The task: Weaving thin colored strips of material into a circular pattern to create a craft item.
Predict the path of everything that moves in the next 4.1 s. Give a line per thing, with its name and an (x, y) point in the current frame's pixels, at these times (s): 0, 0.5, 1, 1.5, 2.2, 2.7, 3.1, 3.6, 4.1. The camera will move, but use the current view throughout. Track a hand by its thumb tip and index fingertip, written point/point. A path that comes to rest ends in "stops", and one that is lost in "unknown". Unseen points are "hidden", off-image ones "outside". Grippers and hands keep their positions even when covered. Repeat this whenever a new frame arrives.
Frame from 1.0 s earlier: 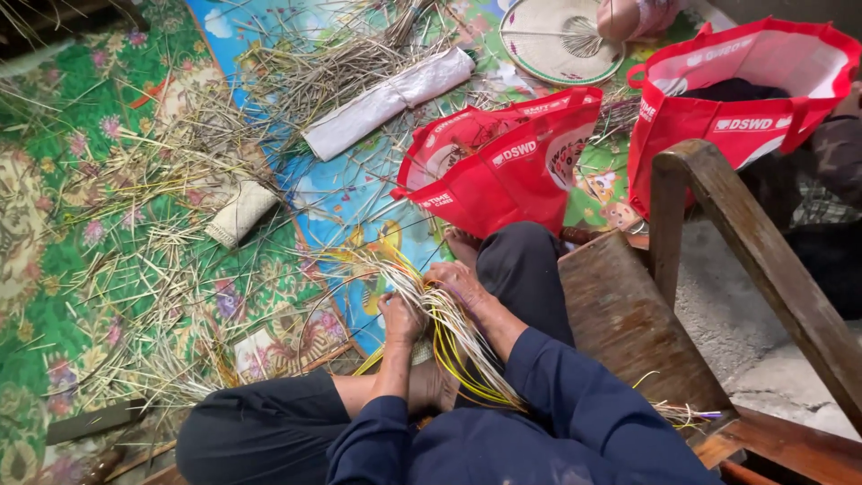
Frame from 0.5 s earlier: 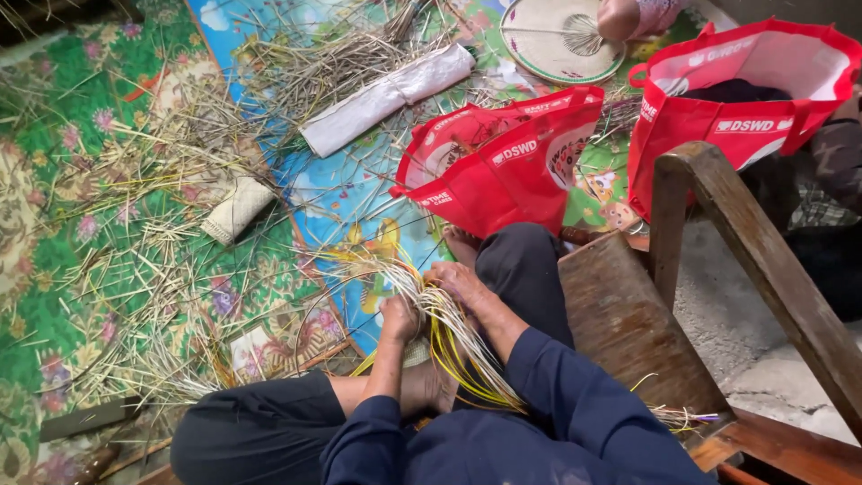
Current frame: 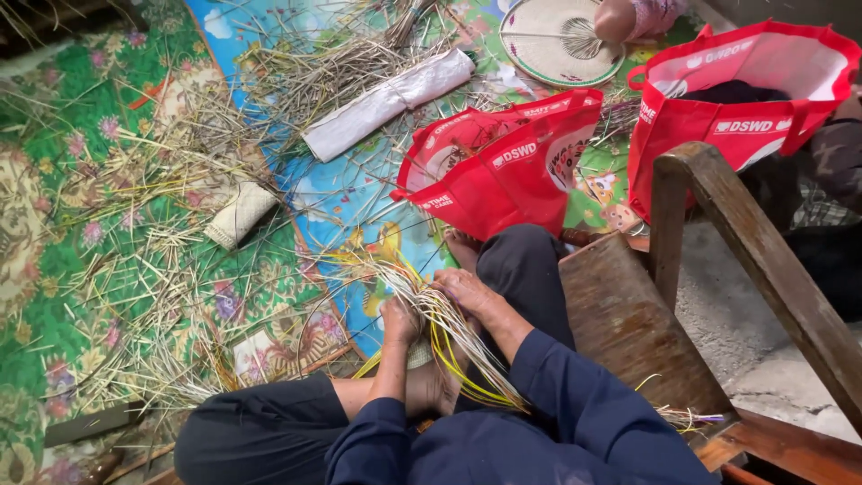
right hand: (431, 283)/(437, 291) (426, 285)/(435, 286) (429, 285)/(427, 284) (438, 276)/(438, 289) (436, 286)/(437, 292) (439, 282)/(433, 294) (443, 280)/(434, 287) (435, 283)/(439, 287) (448, 278)/(441, 292)

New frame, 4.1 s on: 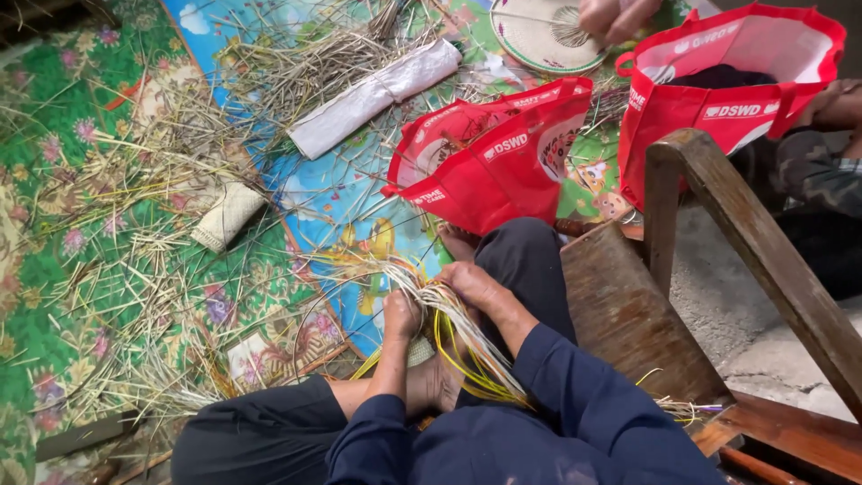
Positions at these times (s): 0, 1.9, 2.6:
partly woven craft with white and yellow strips: (430, 309) (407, 317) (409, 305)
left hand: (413, 295)/(414, 306) (404, 290)/(398, 280) (408, 285)/(399, 264)
right hand: (440, 278)/(434, 292) (468, 274)/(440, 284) (465, 272)/(400, 296)

